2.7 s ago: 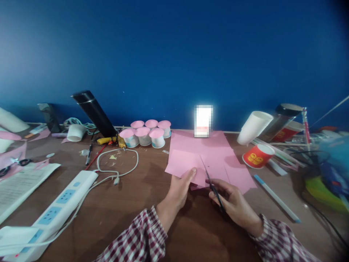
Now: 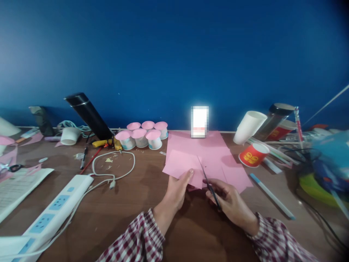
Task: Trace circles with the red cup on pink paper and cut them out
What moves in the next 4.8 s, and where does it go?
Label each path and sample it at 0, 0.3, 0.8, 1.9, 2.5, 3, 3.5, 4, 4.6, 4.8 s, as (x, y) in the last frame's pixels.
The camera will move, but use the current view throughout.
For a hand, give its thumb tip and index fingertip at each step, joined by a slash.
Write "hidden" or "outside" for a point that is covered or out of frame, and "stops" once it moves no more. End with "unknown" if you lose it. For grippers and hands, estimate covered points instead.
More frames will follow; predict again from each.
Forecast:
left hand: (193, 169)/(186, 160) (193, 170)/(186, 160) (194, 171)/(186, 161) (194, 170)/(186, 161) (194, 171)/(191, 163) (194, 171)/(192, 165) (193, 170)/(192, 166) stops

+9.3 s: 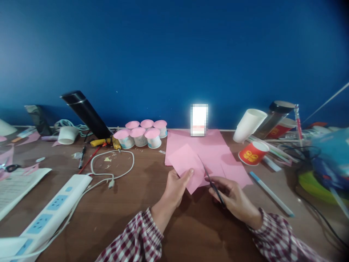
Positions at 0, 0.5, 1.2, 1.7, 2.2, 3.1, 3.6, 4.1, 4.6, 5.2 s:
black-handled scissors: (211, 182) (212, 181) (211, 181) (211, 182) (214, 178) (214, 176) stops
left hand: (193, 170)/(194, 170) (195, 171)/(195, 172) (195, 171)/(196, 171) (195, 171)/(196, 171) (195, 172)/(195, 172) (199, 175)/(200, 175) stops
right hand: (209, 188)/(205, 181) (208, 187)/(206, 182) (208, 188)/(205, 181) (208, 187)/(205, 181) (210, 183)/(207, 176) (211, 180)/(209, 173) stops

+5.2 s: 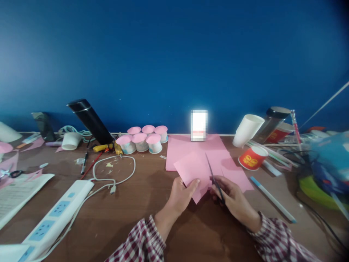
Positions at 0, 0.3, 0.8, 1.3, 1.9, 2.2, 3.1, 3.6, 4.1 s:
black-handled scissors: (214, 180) (214, 181) (214, 181) (214, 181) (214, 181) (214, 181) (223, 178) (218, 181) (220, 190)
small pink paper piece: (194, 174) (194, 174) (194, 173) (194, 173) (194, 174) (194, 174) (195, 174) (193, 188) (191, 190)
left hand: (199, 179)/(200, 180) (199, 179)/(200, 181) (200, 179)/(201, 181) (200, 179)/(200, 181) (199, 179)/(200, 181) (199, 179)/(200, 181) (199, 181)/(203, 179) (196, 195)/(203, 201) (193, 198)/(197, 205)
right hand: (211, 186)/(209, 179) (211, 186)/(209, 178) (210, 186)/(209, 179) (211, 186)/(208, 178) (210, 186)/(208, 179) (210, 186)/(209, 179) (215, 182)/(217, 169) (222, 193)/(206, 176) (218, 211)/(204, 181)

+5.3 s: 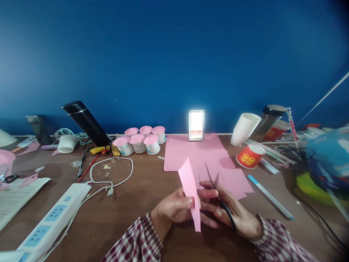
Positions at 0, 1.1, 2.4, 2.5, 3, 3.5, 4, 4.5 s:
left hand: (193, 202)/(204, 202) (196, 202)/(203, 205) (199, 203)/(212, 186) (199, 203)/(211, 184) (199, 204)/(210, 186) (199, 202)/(209, 186) (199, 200)/(211, 185) (198, 198)/(210, 183)
right hand: (216, 209)/(203, 185) (217, 205)/(204, 184) (213, 203)/(203, 183) (211, 203)/(202, 182) (212, 205)/(202, 184) (213, 209)/(200, 186) (214, 206)/(202, 183) (213, 202)/(205, 181)

